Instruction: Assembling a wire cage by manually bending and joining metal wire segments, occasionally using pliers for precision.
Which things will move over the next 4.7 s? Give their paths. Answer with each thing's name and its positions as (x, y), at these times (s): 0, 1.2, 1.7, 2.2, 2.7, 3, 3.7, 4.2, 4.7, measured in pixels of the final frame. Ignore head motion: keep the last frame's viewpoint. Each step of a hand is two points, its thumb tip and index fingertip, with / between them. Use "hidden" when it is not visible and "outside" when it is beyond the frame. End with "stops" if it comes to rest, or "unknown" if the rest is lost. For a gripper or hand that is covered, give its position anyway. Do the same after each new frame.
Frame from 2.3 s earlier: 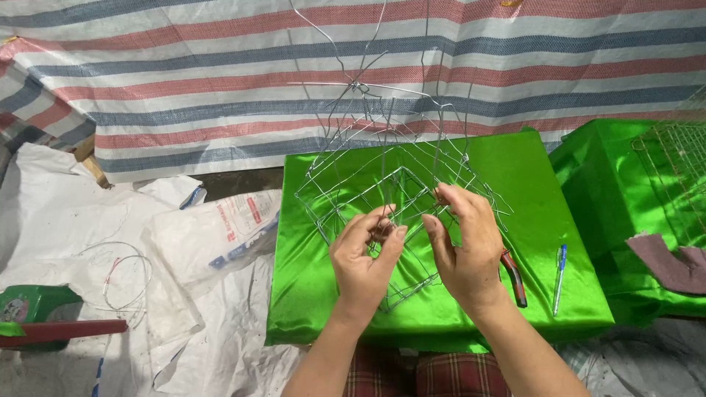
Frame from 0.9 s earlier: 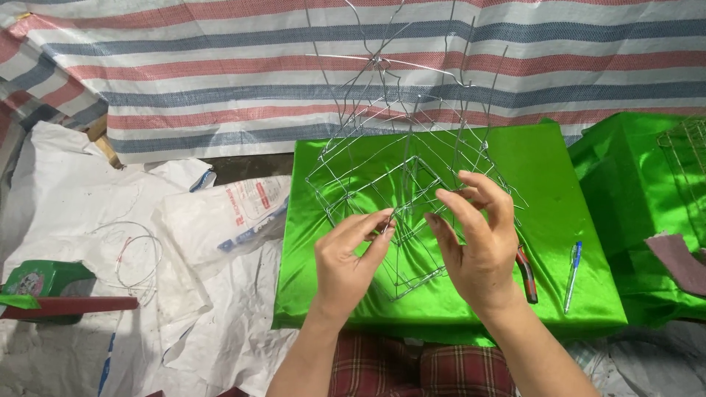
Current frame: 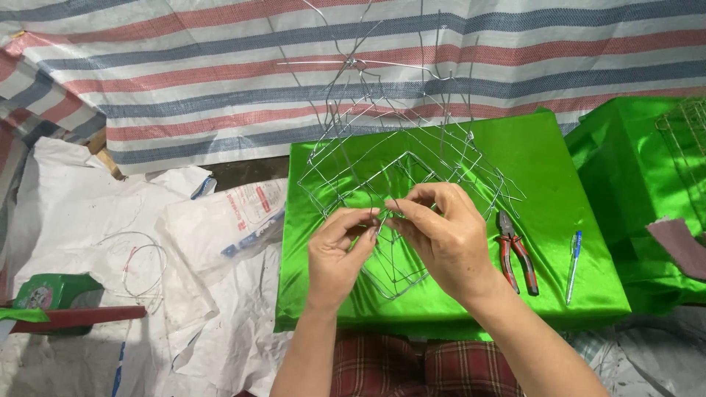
left hand: (378, 234)/(378, 212) (370, 227)/(364, 208) (367, 231)/(367, 216) (364, 225)/(365, 212) (369, 230)/(352, 200) (367, 231)/(346, 200) (364, 226)/(369, 213) (356, 221)/(359, 203) (355, 224)/(360, 205)
right hand: (393, 211)/(392, 202) (388, 199)/(391, 196) (389, 200)/(393, 195) (388, 201)/(391, 196) (386, 199)/(390, 196) (383, 200)/(389, 197) (385, 197)/(390, 198) (379, 195)/(384, 198) (378, 195)/(383, 200)

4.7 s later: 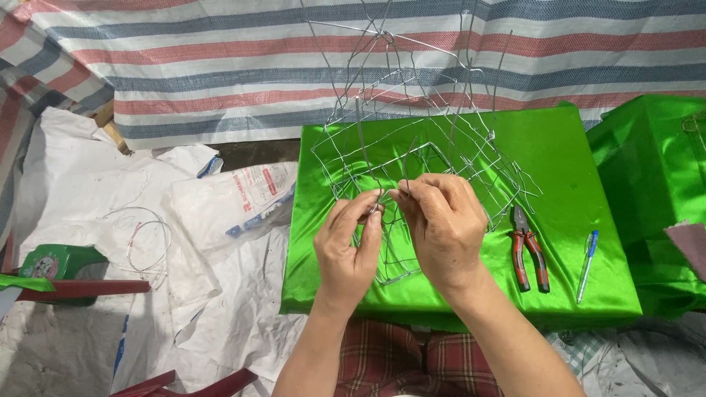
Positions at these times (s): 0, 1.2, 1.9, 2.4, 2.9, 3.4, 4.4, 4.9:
left hand: (372, 212)/(379, 193) (371, 207)/(380, 190) (370, 206)/(381, 189) (374, 208)/(382, 193) (371, 207)/(377, 191) (360, 207)/(373, 195) (374, 207)/(383, 197) (385, 204)/(385, 189)

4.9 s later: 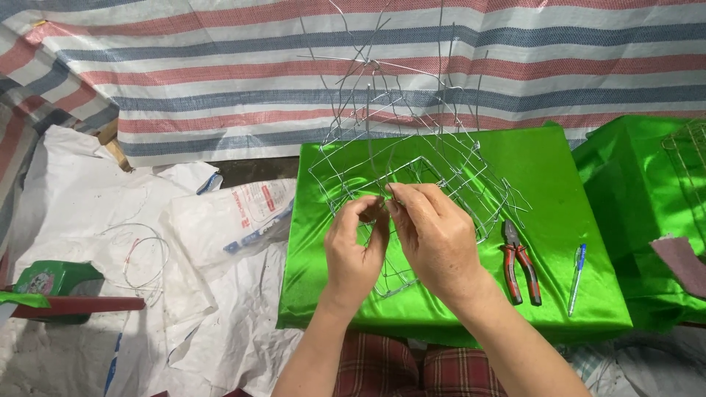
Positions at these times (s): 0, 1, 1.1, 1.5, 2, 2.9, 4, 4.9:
silver wire cage frame: (394, 161) (395, 166) (393, 165) (382, 168) (376, 169) (384, 167) (406, 166) (415, 181)
left hand: (380, 214)/(380, 200) (386, 221)/(384, 204) (382, 220)/(382, 205) (378, 219)/(380, 214) (378, 216)/(380, 214) (377, 215)/(377, 214) (391, 220)/(376, 200) (397, 238)/(344, 200)
right hand: (393, 199)/(391, 189) (419, 222)/(401, 226) (412, 216)/(398, 223) (390, 203)/(395, 214) (380, 193)/(388, 204) (392, 191)/(398, 204) (524, 207)/(524, 201) (509, 197)/(529, 178)

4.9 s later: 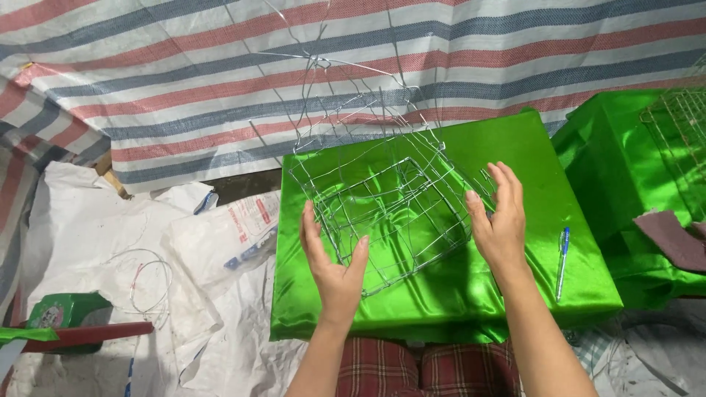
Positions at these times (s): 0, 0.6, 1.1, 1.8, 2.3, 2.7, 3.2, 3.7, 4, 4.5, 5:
silver wire cage frame: (377, 182) (367, 181) (363, 188) (358, 182) (355, 184) (360, 180) (355, 178) (343, 177) (345, 172) (353, 172) (356, 171)
left hand: (364, 239)/(308, 208) (376, 278)/(316, 253) (406, 305)/(332, 284) (333, 251)/(278, 241) (317, 251)/(281, 235) (305, 256)/(270, 232) (311, 247)/(288, 228) (366, 218)/(317, 165) (366, 201)/(324, 149) (387, 202)/(353, 155) (389, 204)/(356, 159)
right hand: (471, 188)/(491, 166) (448, 193)/(465, 167) (447, 203)/(462, 173) (420, 232)/(440, 202) (408, 248)/(432, 215) (412, 253)/(437, 217) (417, 262)/(441, 221) (403, 244)/(427, 196) (396, 191)/(407, 149) (404, 185)/(396, 155) (405, 187)/(400, 155)

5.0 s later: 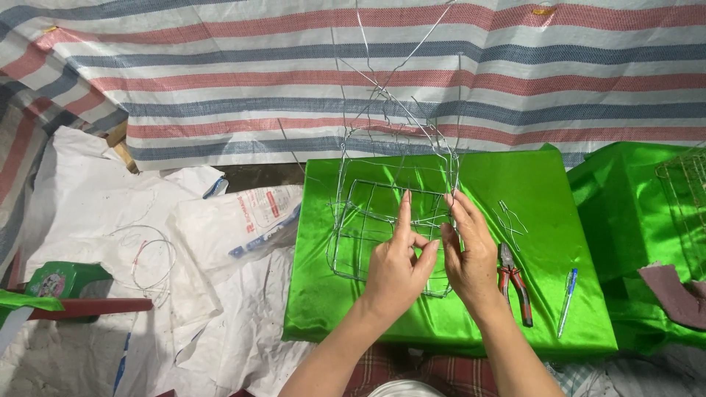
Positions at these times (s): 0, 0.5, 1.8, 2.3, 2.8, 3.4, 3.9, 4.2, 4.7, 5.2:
silver wire cage frame: (397, 201) (393, 201) (394, 198) (396, 199) (391, 197) (393, 202) (390, 202) (375, 204) (359, 208) (372, 195)
left hand: (434, 244)/(408, 197) (399, 252)/(372, 213) (395, 221)/(395, 218) (399, 225)/(398, 219) (396, 230)/(387, 207) (335, 275)/(305, 248) (351, 262)/(309, 237) (321, 254)/(292, 232) (291, 248)/(280, 233) (313, 248)/(303, 234)
right hand: (445, 224)/(446, 196) (440, 226)/(456, 192) (422, 194)/(419, 188) (417, 198)/(416, 189) (437, 230)/(450, 211) (476, 235)/(478, 219) (464, 242)/(455, 229) (437, 265)/(427, 243) (397, 301)/(397, 265) (434, 290)/(433, 253)

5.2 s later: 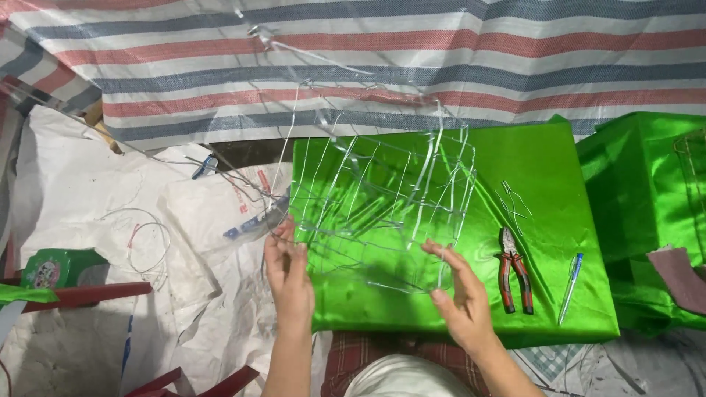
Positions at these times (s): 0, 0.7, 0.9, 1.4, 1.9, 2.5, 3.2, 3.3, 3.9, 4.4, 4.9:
silver wire cage frame: (364, 185) (427, 168) (415, 173) (423, 186) (439, 197) (421, 188) (399, 185) stops
left hand: (302, 244)/(290, 229) (389, 293)/(343, 256) (360, 271)/(329, 239) (407, 316)/(367, 291) (452, 355)/(446, 328) (356, 266)/(305, 194) (338, 221)/(321, 178) (334, 218)/(321, 177) (329, 220)/(326, 182) (328, 214)/(320, 177) (302, 202)/(308, 180)
right hand: (432, 291)/(432, 249) (552, 230)/(509, 219) (533, 227)/(493, 218) (519, 220)/(489, 209) (551, 204)/(511, 206) (529, 218)/(502, 210) (480, 215)/(472, 211) (478, 215)/(470, 213) (475, 225)/(469, 222) (468, 237)/(468, 220) (471, 262)/(520, 219)

